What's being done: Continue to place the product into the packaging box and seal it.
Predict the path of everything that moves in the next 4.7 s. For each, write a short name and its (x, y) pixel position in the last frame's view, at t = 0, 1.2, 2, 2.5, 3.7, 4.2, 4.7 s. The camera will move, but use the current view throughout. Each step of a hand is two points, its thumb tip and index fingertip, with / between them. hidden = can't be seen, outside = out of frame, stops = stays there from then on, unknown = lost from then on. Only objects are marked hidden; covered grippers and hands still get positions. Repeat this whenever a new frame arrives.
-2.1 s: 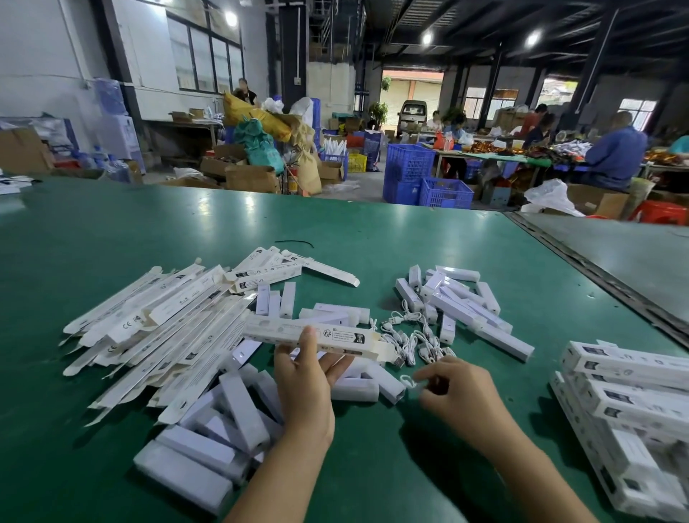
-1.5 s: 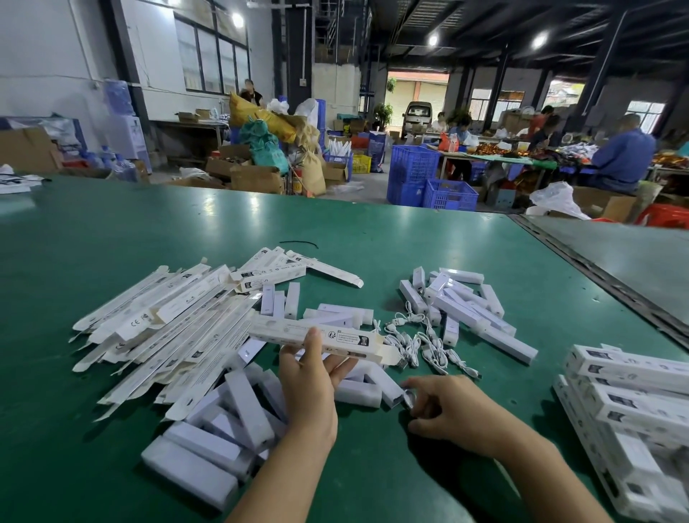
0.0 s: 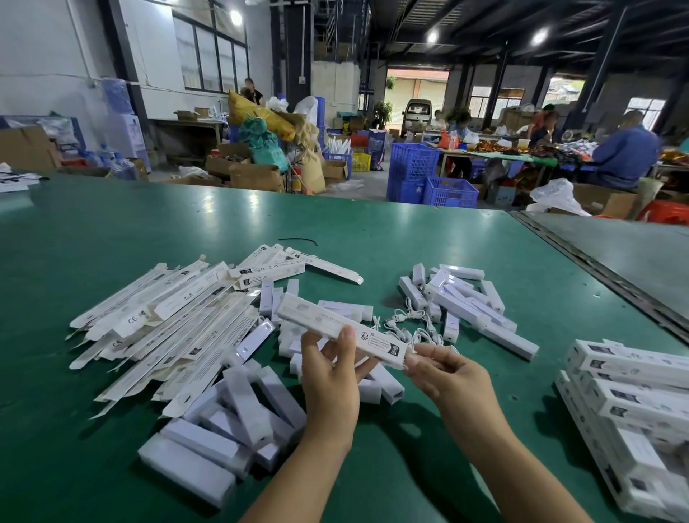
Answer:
long white printed carton: (342, 330) (371, 336) (381, 337) (363, 324) (444, 305) (645, 360) (638, 359)
left hand: (341, 328)/(337, 322) (422, 370)/(394, 319) (383, 340)/(401, 334) (383, 343)/(395, 332) (405, 354)/(419, 322) (410, 356)/(408, 341) (403, 357)/(402, 343)
right hand: (406, 359)/(411, 349) (412, 358)/(425, 372) (396, 367)/(411, 345) (400, 369)/(402, 364) (405, 355)/(401, 357) (571, 339)/(563, 336) (578, 355)/(549, 338)

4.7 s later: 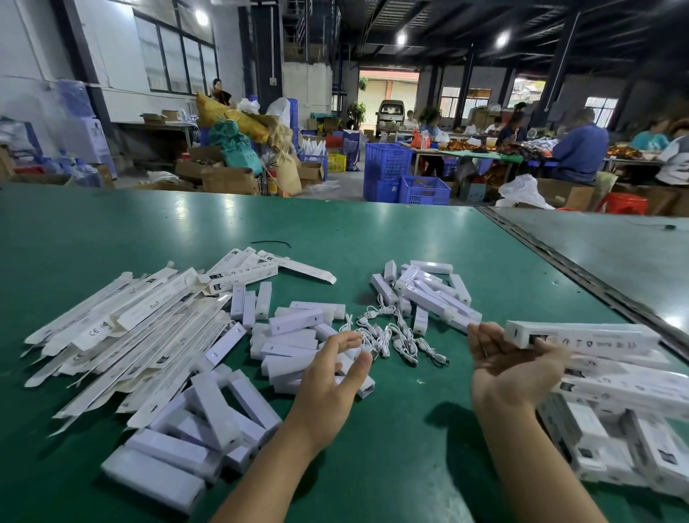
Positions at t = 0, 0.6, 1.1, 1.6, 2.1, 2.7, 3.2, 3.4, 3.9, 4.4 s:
long white printed carton: (581, 339) (609, 358) stops
long white printed carton: hidden hidden hidden hidden hidden (262, 249) (352, 314) (360, 312) (377, 301) (355, 316)
white rectangular light bar: (287, 387) (287, 387) (287, 387) (287, 387) (312, 391) (315, 398) stops
left hand: (368, 351)/(369, 338) (357, 350)/(351, 344) (310, 326)/(304, 314) (202, 324)/(204, 313) (186, 320)/(195, 326) (242, 250)/(244, 235) (388, 286)/(367, 293) (375, 279)/(371, 292) (375, 313)/(361, 265) (380, 350)/(364, 311)
right hand: (531, 339)/(504, 324) (551, 323)/(497, 318) (396, 352)/(395, 359) (351, 387)/(351, 366) (339, 407)/(337, 386) (353, 374)/(353, 364) (351, 359)/(355, 339) (342, 362)/(345, 340) (374, 343)/(373, 358) (391, 350)/(370, 323)

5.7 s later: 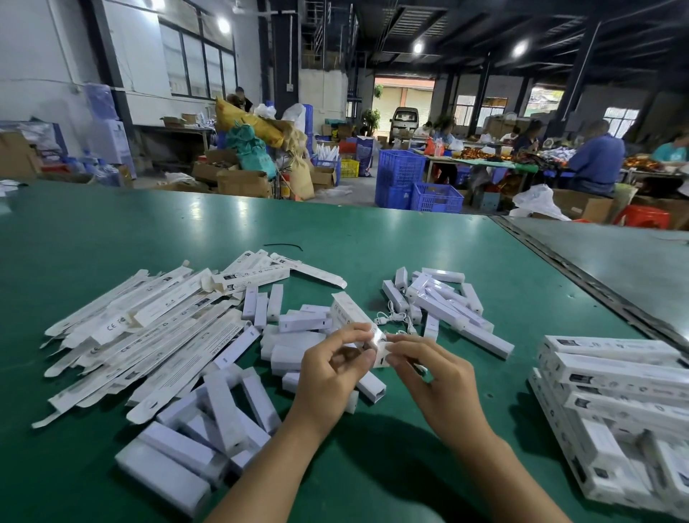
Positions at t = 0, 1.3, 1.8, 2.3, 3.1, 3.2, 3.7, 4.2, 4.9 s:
long white printed carton: (358, 327) (367, 336) (293, 313) (270, 320) (279, 313) (279, 313) (318, 327) (330, 335) (317, 331)
white rectangular light bar: (296, 384) (296, 384) (296, 384) (357, 356) (370, 354) (366, 356) (386, 356) hidden hidden
left hand: (371, 352)/(374, 339) (317, 305)/(351, 309) (282, 302)/(281, 306) (250, 310)/(249, 320) (275, 306)/(270, 311) (282, 309)/(278, 313) (342, 331)/(330, 330) (351, 335)/(340, 329) (328, 326)/(320, 324)
right hand: (391, 358)/(388, 351) (387, 363)/(392, 333) (365, 378)/(358, 365) (384, 373)/(380, 357) (395, 368)/(386, 349) (392, 369)/(382, 351) (386, 361)/(392, 356) (432, 324)/(393, 327) (409, 331)/(421, 322)

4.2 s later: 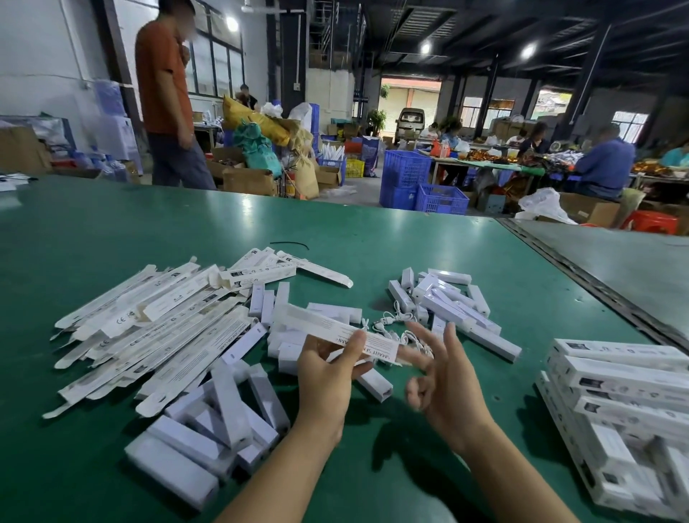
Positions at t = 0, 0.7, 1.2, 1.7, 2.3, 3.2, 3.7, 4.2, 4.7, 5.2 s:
long white printed carton: (338, 333) (325, 329) (321, 329) (334, 335) (338, 336) (350, 336) (351, 336) (346, 333) (360, 341) (388, 336)
coiled white cable: (430, 355) (430, 355) (424, 361) (404, 364) (390, 380) (425, 357) (415, 365) (399, 366) hidden hidden
left hand: (359, 334)/(348, 328) (336, 324)/(327, 322) (331, 321)/(324, 321) (338, 325)/(346, 329) (338, 324)/(349, 328) (368, 334)/(359, 326) (371, 335)/(361, 337) (360, 331)/(353, 337) (370, 337)/(371, 350) (420, 365)/(397, 317)
right hand: (440, 324)/(401, 326) (415, 331)/(427, 323) (442, 380)/(439, 353) (412, 371)/(412, 362) (385, 409)/(404, 411) (413, 364)/(421, 356) (409, 373)/(413, 358) (400, 374)/(404, 361) (406, 381)/(413, 378) (409, 374)/(420, 378)

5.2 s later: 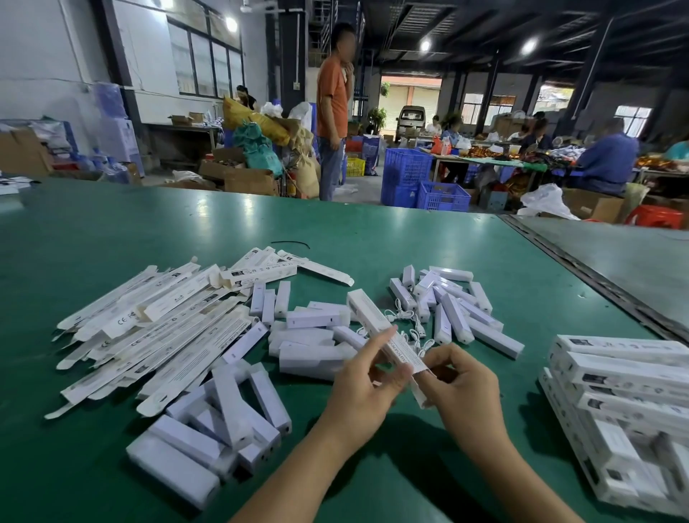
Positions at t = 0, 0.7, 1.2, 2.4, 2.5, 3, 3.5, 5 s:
long white printed carton: (388, 334) (379, 336) (389, 348) (389, 336) (397, 339) (396, 312) (414, 303) (656, 351)
left hand: (420, 363)/(396, 315) (399, 356)/(399, 324) (399, 351)/(405, 338) (399, 357)/(416, 350) (406, 359)/(418, 352) (398, 350)/(409, 331) (412, 360)/(418, 316) (304, 315)/(296, 287)
right hand: (410, 372)/(420, 376) (398, 385)/(397, 369) (399, 377)/(407, 370) (406, 374)/(408, 369) (404, 372)/(413, 363) (396, 358)/(395, 343) (411, 349)/(391, 350) (397, 380)/(397, 365)

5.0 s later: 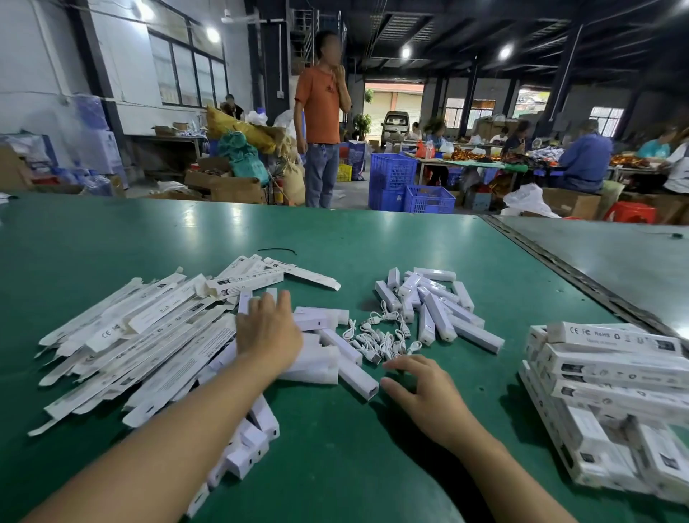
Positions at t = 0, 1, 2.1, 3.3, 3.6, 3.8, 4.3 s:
long white printed carton: (181, 369) (194, 344) (361, 373) (372, 337) (375, 338) (368, 335) (369, 325)
left hand: (290, 320)/(281, 293) (223, 303)/(219, 312) (346, 309)/(354, 303) (391, 356)/(388, 332) (405, 371)/(391, 343) (396, 366)/(385, 339) (401, 365)/(399, 344)
right hand: (382, 378)/(381, 365) (367, 388)/(369, 377) (350, 397)/(343, 394) (402, 368)/(391, 346) (399, 371)/(408, 374) (412, 387)/(388, 373) (398, 370)/(399, 354)

